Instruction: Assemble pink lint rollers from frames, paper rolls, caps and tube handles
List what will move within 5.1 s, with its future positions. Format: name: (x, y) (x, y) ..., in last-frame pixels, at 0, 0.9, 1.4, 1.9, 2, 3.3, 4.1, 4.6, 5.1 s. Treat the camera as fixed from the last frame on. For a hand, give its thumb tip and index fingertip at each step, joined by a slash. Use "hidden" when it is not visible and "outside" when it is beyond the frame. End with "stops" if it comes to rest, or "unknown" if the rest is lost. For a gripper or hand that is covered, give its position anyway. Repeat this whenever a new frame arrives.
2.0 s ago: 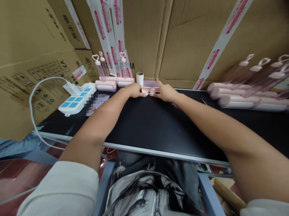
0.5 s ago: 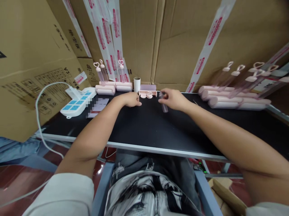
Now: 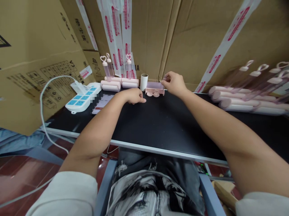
clear purple tube handle: (160, 84) (164, 83) (164, 83) (165, 83) (165, 82) (163, 83) stops
pink heart-loop cap: hidden hidden (155, 101) hidden hidden hidden (148, 93) stops
pink roller frame: (239, 103) (239, 103) (239, 103) (239, 103) (239, 103) (239, 103) (239, 103) (239, 103) (216, 89)
clear purple tube handle: (258, 91) (258, 91) (258, 91) (258, 91) (258, 91) (258, 91) (258, 91) (258, 92) (250, 78)
pink heart-loop cap: (278, 79) (278, 79) (278, 79) (278, 79) (278, 79) (278, 79) (278, 79) (279, 77) outside
left hand: (145, 102)/(140, 102) (146, 102)/(142, 100) (155, 102)/(157, 101) (153, 92)/(152, 92) (152, 90)/(152, 90) (148, 95)/(146, 92) (147, 91)/(145, 87) (156, 83)/(155, 84) (171, 101)/(168, 97)
right hand: (163, 82)/(163, 79) (162, 86)/(162, 83) (162, 87)/(162, 84) (161, 88)/(162, 85) (160, 89)/(162, 85) (159, 92)/(162, 82) (172, 85)/(179, 70) (253, 85)/(274, 82) (241, 66)/(250, 70)

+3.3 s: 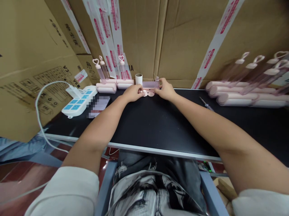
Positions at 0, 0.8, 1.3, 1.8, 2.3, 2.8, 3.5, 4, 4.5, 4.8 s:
pink roller frame: (235, 97) (235, 97) (235, 97) (209, 86) (172, 86) (205, 72) (212, 69) (192, 79) (152, 94) (150, 94)
clear purple roller cover: hidden hidden hidden (203, 93) (167, 99) (173, 94) (179, 89) (177, 89) (175, 88) (175, 88)
white paper roll: hidden hidden hidden (204, 92) (167, 93) (194, 80) (200, 75) (183, 83) (145, 97) (144, 97)
clear purple tube handle: (254, 84) (254, 84) (254, 86) (241, 73) (199, 88) (235, 68) (246, 65) (218, 76) (169, 98) (165, 99)
pink heart-loop cap: (275, 69) (275, 69) (276, 68) outside (223, 81) (268, 58) (283, 55) (240, 70) (182, 98) (179, 101)
left hand: (144, 95)/(142, 93) (142, 91)/(141, 87) (149, 83)/(148, 84) (165, 100)/(162, 96) (170, 102)/(166, 97) (172, 102)/(169, 94) (173, 88)/(174, 89) (182, 90)/(182, 76) (155, 99)/(148, 88) (155, 98)/(147, 89)
right hand: (155, 91)/(157, 81) (167, 83)/(173, 68) (250, 78)/(271, 74) (233, 60)/(242, 64) (189, 83)/(186, 87) (221, 63)/(221, 71) (231, 60)/(231, 67) (208, 69)/(204, 79) (181, 90)/(180, 100) (177, 99)/(176, 103)

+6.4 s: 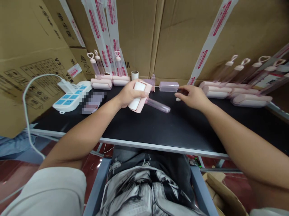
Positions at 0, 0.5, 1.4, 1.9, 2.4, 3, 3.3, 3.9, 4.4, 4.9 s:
pink roller frame: (144, 98) (148, 116) (151, 115) (151, 115) (150, 112) stops
white paper roll: (137, 96) (147, 109) (151, 108) (150, 107) (147, 102) (147, 94) (151, 98) (152, 97) (149, 92) (141, 84)
clear purple tube handle: (158, 106) (156, 130) (154, 131) (155, 130) (153, 127) stops
round pink end cap: hidden hidden hidden hidden hidden hidden hidden (160, 97) (167, 90) (163, 104)
left hand: (148, 95)/(145, 86) (157, 114)/(156, 107) (160, 114)/(154, 110) (162, 109)/(155, 108) (158, 96)/(153, 97) (153, 95)/(151, 90) (153, 104)/(156, 94) (154, 104)/(157, 92) (152, 98)/(152, 88) (145, 87)/(142, 78)
right hand: (174, 95)/(176, 93) (156, 110)/(156, 104) (160, 111)/(161, 105) (160, 109)/(161, 104) (159, 107)/(161, 102) (158, 102)/(158, 94) (159, 100)/(156, 94) (159, 100)/(158, 95) (164, 95)/(165, 87) (163, 103)/(163, 102)

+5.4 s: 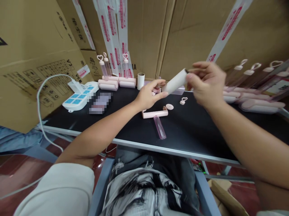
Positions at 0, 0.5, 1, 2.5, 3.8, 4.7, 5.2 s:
pink roller frame: (155, 114) (155, 114) (155, 114) (155, 114) (160, 104) (141, 75) (150, 94)
white paper roll: (175, 82) (190, 85) (186, 86) (191, 84) stops
clear purple tube handle: (160, 128) (160, 128) (160, 128) (160, 128) (171, 108) (179, 92) (166, 118)
round pink end cap: (169, 107) (169, 107) (169, 107) (164, 102) hidden (165, 102) (165, 102)
round pink end cap: (143, 109) (143, 109) (143, 109) (148, 106) hidden (148, 106) (148, 106)
left hand: (168, 94)/(166, 84) (151, 86)/(150, 88) (147, 94)/(146, 95) (147, 111)/(148, 105) (166, 104)/(168, 105) (146, 71)/(150, 75) (145, 96)/(148, 93)
right hand: (185, 75)/(191, 66) (192, 79)/(197, 75) (187, 79)/(193, 76) (165, 102)/(163, 103) (165, 111)/(165, 110) (176, 96)/(178, 100) (164, 120)/(165, 117)

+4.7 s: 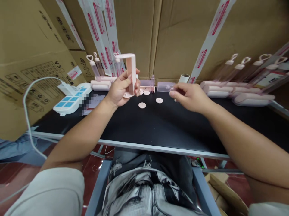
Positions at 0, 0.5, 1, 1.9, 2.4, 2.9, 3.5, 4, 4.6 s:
pink roller frame: (131, 74) (144, 93) (146, 97) (153, 100) (157, 96) (164, 92) (170, 90) (170, 90) (168, 89)
clear purple tube handle: (172, 90) (162, 117) (166, 117) stops
round pink end cap: (159, 100) (159, 100) (157, 104) (155, 106) (161, 101) (166, 98) (170, 97) (170, 97) (170, 94)
round pink end cap: (142, 105) (142, 105) (143, 105) (148, 106) hidden hidden (164, 95) stops
left hand: (136, 70)/(141, 74) (139, 96)/(142, 93) (145, 105)/(144, 98) (147, 108)/(151, 103) (155, 104)/(155, 102) (161, 99)/(160, 97) (163, 96)/(160, 95) (162, 95)/(162, 94) (158, 95)/(160, 95)
right hand: (169, 95)/(172, 98) (159, 118)/(160, 116) (157, 112)/(155, 111) (159, 107)/(154, 104) (160, 103)/(159, 103) (166, 97)/(166, 96) (177, 90)/(176, 92) (175, 90)/(175, 91) (167, 101)/(171, 100)

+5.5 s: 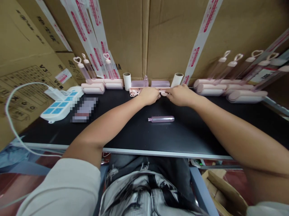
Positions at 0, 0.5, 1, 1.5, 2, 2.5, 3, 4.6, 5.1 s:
clear purple tube handle: (162, 119) (162, 119) (163, 120) (157, 96) (160, 82) stops
left hand: (159, 96)/(156, 98) (158, 98)/(157, 99) (157, 122)/(154, 117) (153, 99)/(151, 92) (147, 95)/(148, 94) (146, 95)/(147, 95) (145, 93)/(145, 94) (140, 82)/(140, 86) (128, 77)/(129, 68)
right hand: (167, 95)/(166, 95) (172, 93)/(172, 95) (165, 89)/(166, 88) (156, 100)/(156, 98) (158, 89)/(159, 80) (159, 89)/(160, 80) (160, 87)/(161, 85) (258, 62)/(268, 55) unknown

